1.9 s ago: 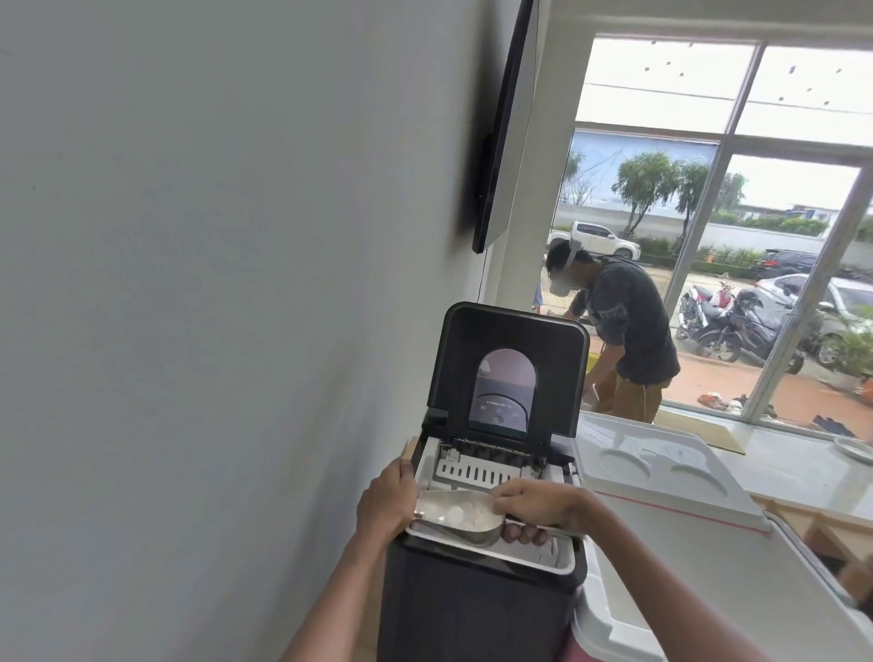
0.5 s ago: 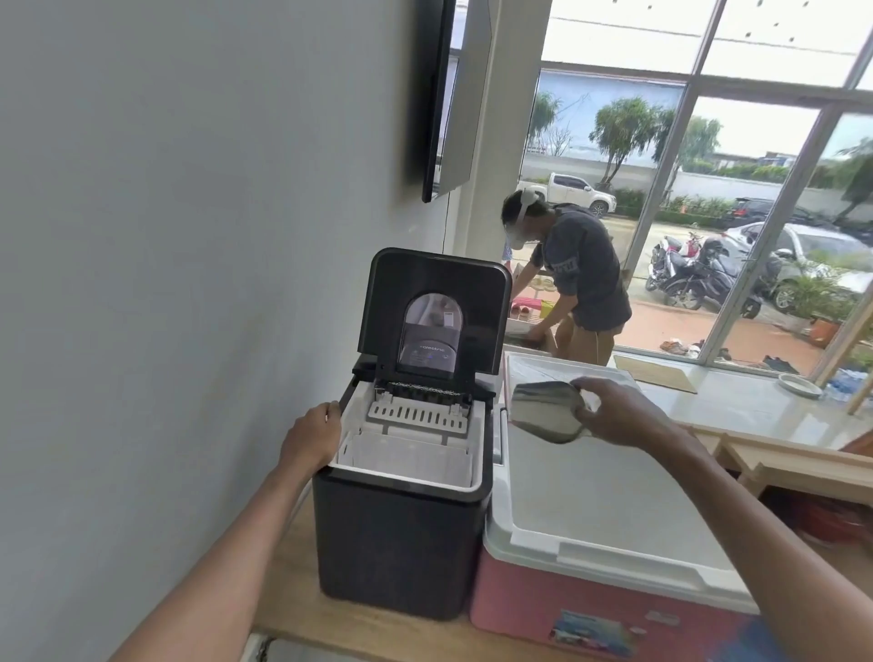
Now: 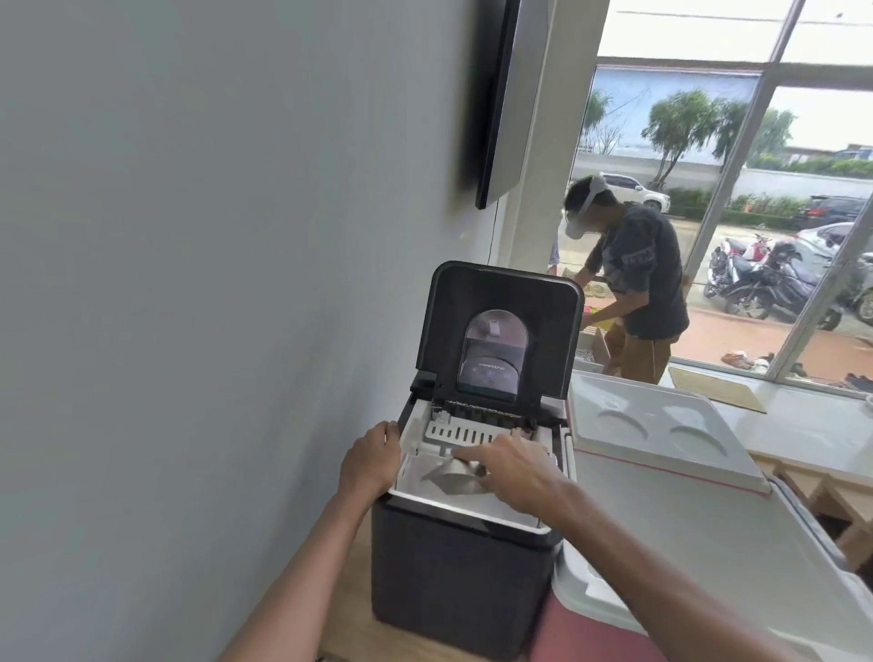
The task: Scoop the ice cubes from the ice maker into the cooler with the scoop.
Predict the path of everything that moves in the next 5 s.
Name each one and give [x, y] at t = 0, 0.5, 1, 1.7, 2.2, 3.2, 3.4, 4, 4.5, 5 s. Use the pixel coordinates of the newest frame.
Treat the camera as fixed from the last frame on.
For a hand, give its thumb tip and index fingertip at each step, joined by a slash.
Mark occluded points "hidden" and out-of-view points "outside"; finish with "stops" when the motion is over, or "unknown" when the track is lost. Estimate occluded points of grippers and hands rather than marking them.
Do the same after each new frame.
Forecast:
metal ice scoop: [461, 476] [442, 494] [454, 496] [489, 506] [482, 498] [446, 495] [446, 488] [456, 477] [457, 476] [532, 459]
ice cubes: hidden hidden hidden hidden hidden hidden hidden [443, 484] [441, 478] [515, 459]
left hand: [390, 424]/[396, 447] [387, 421]/[391, 439] [386, 420]/[392, 436] [389, 419]/[398, 432] [387, 417]/[393, 430] [385, 420]/[392, 433] [386, 420]/[392, 432] [385, 422]/[395, 436] [385, 423]/[395, 432] [392, 422]/[394, 440]
right hand: [479, 472]/[455, 455] [459, 500]/[425, 480] [469, 502]/[438, 481] [501, 485]/[499, 486] [507, 494]/[514, 516] [460, 501]/[459, 504] [471, 489]/[462, 500] [479, 479]/[481, 489] [482, 470]/[477, 486] [551, 463]/[546, 474]

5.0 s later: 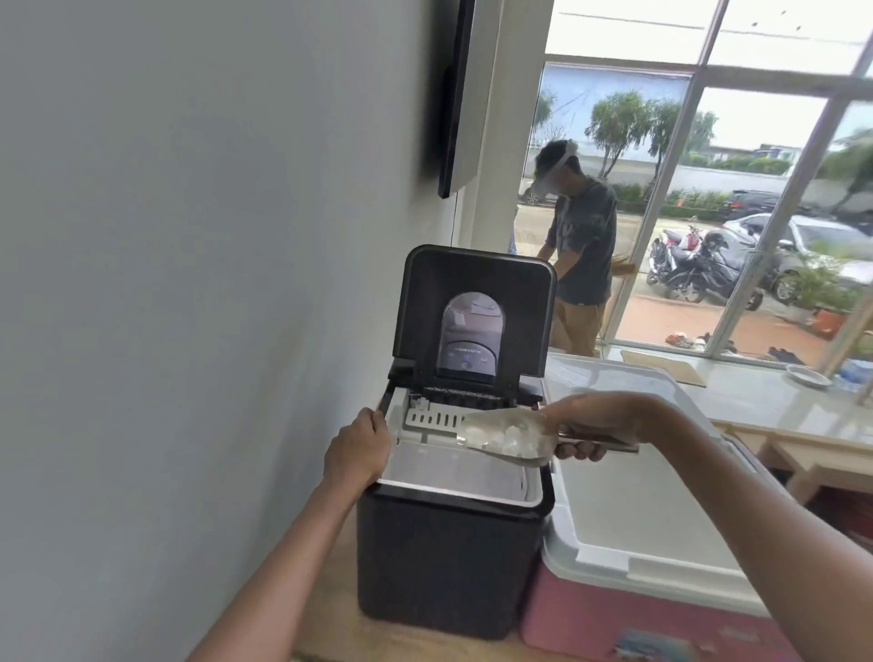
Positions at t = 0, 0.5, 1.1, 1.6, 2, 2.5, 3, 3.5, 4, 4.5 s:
metal ice scoop: [521, 437] [622, 459] [630, 465] [506, 428] [474, 485] [465, 481] [480, 485] [448, 478] [442, 487] [436, 472]
ice cubes: [505, 438] [616, 464] hidden hidden hidden hidden hidden hidden hidden [424, 474]
left hand: [375, 412]/[378, 431] [390, 420]/[374, 427] [391, 421]/[373, 428] [401, 411]/[384, 381] [395, 406]/[384, 380] [393, 407]/[382, 381] [392, 408]/[381, 382] [392, 407]/[382, 381] [392, 405]/[382, 380] [376, 405]/[384, 404]
right hand: [541, 439]/[535, 451] [648, 458]/[642, 470] [662, 453]/[657, 459] [526, 413]/[507, 393] [484, 460]/[482, 453] [490, 477]/[503, 494] [487, 478]/[496, 490] [473, 477]/[472, 496] [459, 481]/[474, 478] [458, 457]/[458, 488]

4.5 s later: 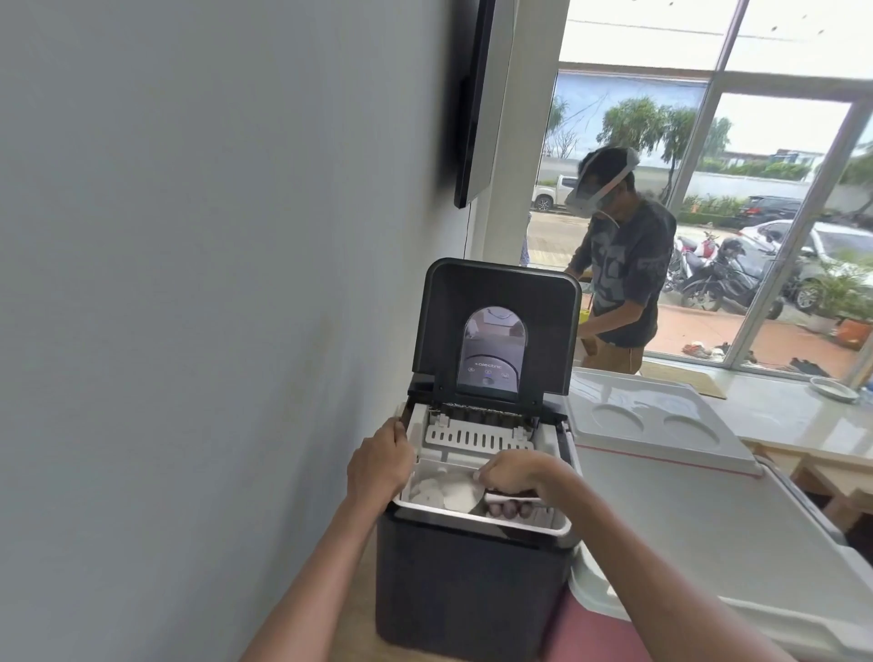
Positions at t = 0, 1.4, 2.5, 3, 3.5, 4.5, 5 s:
metal ice scoop: [457, 493] [599, 474] [556, 445] [445, 490] [486, 495] [478, 503] [453, 502]
ice cubes: [445, 494] [588, 470] hidden hidden hidden hidden hidden
left hand: [396, 422]/[403, 420] [398, 423]/[397, 449] [410, 426]/[396, 444] [411, 426]/[401, 445] [410, 429]/[399, 450] stops
right hand: [480, 477]/[480, 510] [628, 463]/[610, 481] [584, 436]/[568, 404] [458, 471]/[455, 467] [494, 475]/[471, 467] [489, 500]/[514, 520] [477, 497]/[481, 515]

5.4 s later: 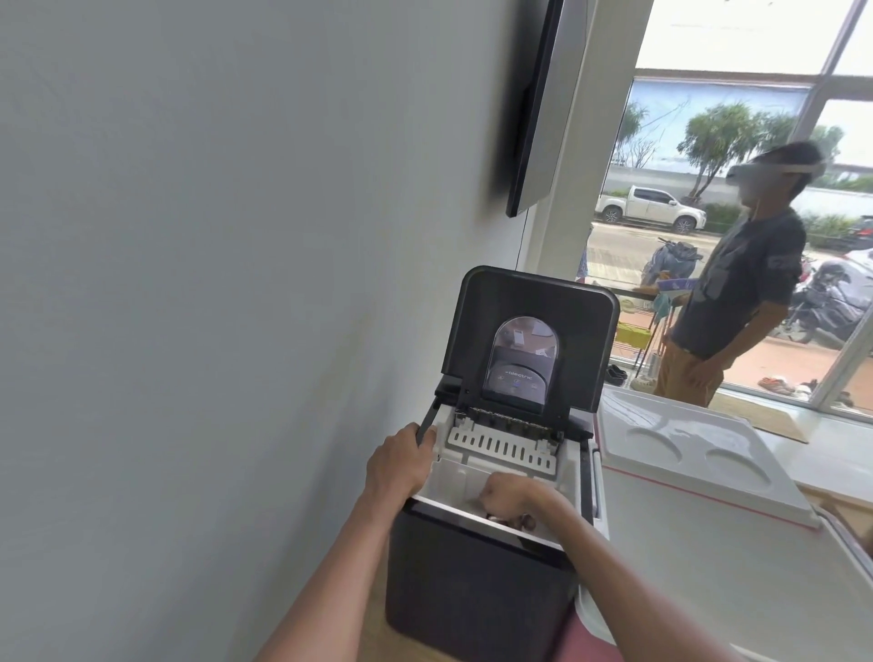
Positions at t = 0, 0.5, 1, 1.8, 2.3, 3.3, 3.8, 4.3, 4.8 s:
metal ice scoop: [494, 516] [474, 491] [480, 489] [501, 480] [648, 498] [637, 459] [514, 491] [454, 495] [507, 503]
ice cubes: hidden [469, 493] [469, 488] [491, 473] [637, 494] hidden hidden hidden hidden
left hand: [433, 426]/[425, 449] [410, 416]/[410, 424] [409, 416]/[409, 438] [407, 420]/[404, 441] [413, 423]/[411, 448] [436, 429]/[423, 459] [435, 426]/[422, 453] stops
right hand: [489, 501]/[499, 521] [512, 482]/[501, 507] [517, 491]/[502, 517] [535, 474]/[522, 494] [684, 497]/[667, 520] [664, 449]/[659, 422] [533, 479]/[513, 454] [474, 483]/[460, 475] [519, 480]/[496, 471]

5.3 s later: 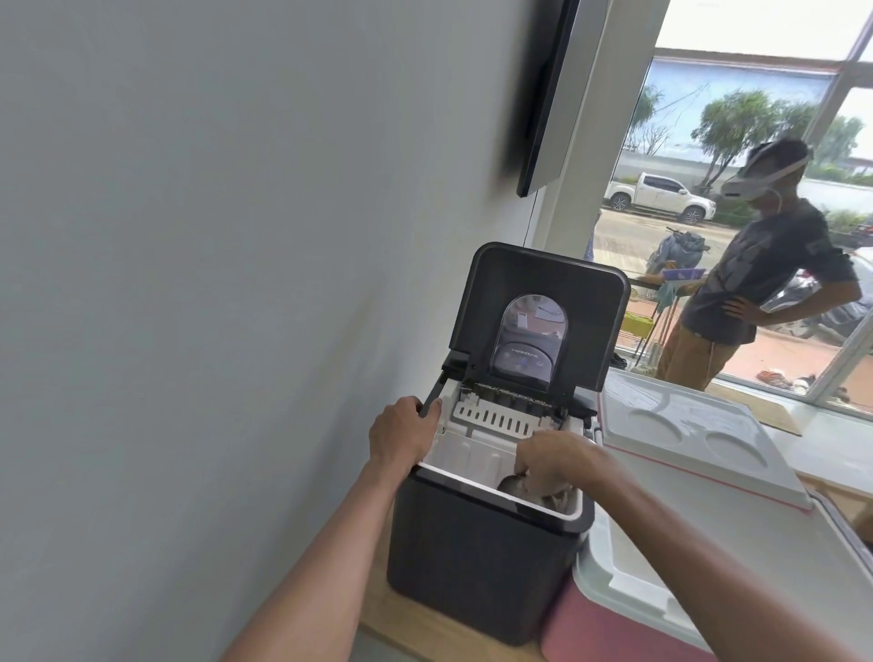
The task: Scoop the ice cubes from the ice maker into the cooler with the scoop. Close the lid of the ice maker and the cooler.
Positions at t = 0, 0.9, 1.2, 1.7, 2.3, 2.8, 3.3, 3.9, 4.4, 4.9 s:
metal ice scoop: [518, 487] [472, 464] [481, 460] [494, 453] [677, 480] [688, 450] [484, 464] [475, 476] [475, 476] hidden
black ice maker lid with window: [536, 325] [536, 325] [536, 325] [536, 325] [536, 325] [536, 325] [536, 325] [535, 324] [526, 349] [500, 430]
ice cubes: hidden [463, 464] [472, 454] [485, 446] hidden hidden hidden hidden hidden hidden
left hand: [437, 395]/[425, 418] [437, 395]/[424, 418] [416, 388]/[414, 412] [411, 391]/[412, 410] [422, 396]/[420, 422] [423, 396]/[422, 420] [422, 396]/[422, 422] [451, 366]/[438, 363] [470, 304]/[472, 317] [476, 440]/[437, 407]
right hand: [534, 479]/[535, 484] [500, 462]/[497, 484] [513, 461]/[507, 485] [524, 456]/[519, 473] [703, 462]/[703, 492] [723, 437]/[702, 442] [513, 461]/[510, 471] [598, 352]/[614, 345] [643, 347]/[608, 339] [570, 466]/[592, 428]

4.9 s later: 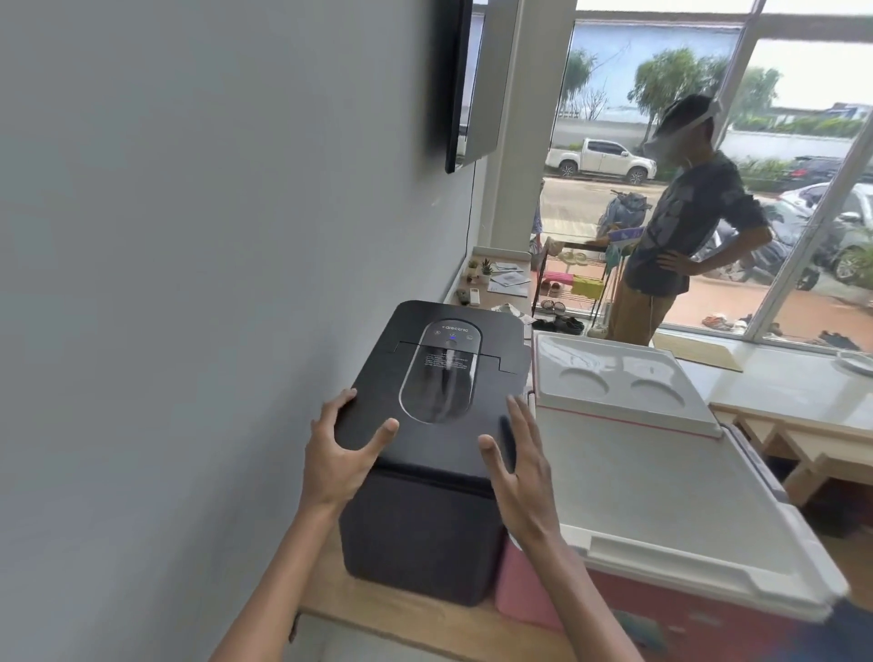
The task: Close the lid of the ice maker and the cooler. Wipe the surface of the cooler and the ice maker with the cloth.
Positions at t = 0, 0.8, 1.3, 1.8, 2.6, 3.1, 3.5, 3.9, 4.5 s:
pink cooler lid with white underside: [621, 384] [621, 369] [626, 354] [693, 430] [669, 492] [646, 486] [634, 483] stops
blue cloth: hidden hidden hidden outside outside outside outside [857, 660] outside
left hand: [393, 419]/[361, 393] [594, 377]/[550, 360] [600, 366]/[544, 344] [645, 442]/[585, 394] [647, 566]/[605, 502] [751, 543]/[701, 486] outside/[841, 550] [779, 623]/[746, 571] [794, 575]/[789, 569]
right hand: [485, 431]/[511, 392] [662, 382]/[694, 377] [681, 369]/[700, 373] [835, 465]/[807, 417] [782, 582]/[775, 518] [836, 538]/[812, 507] outside outside outside

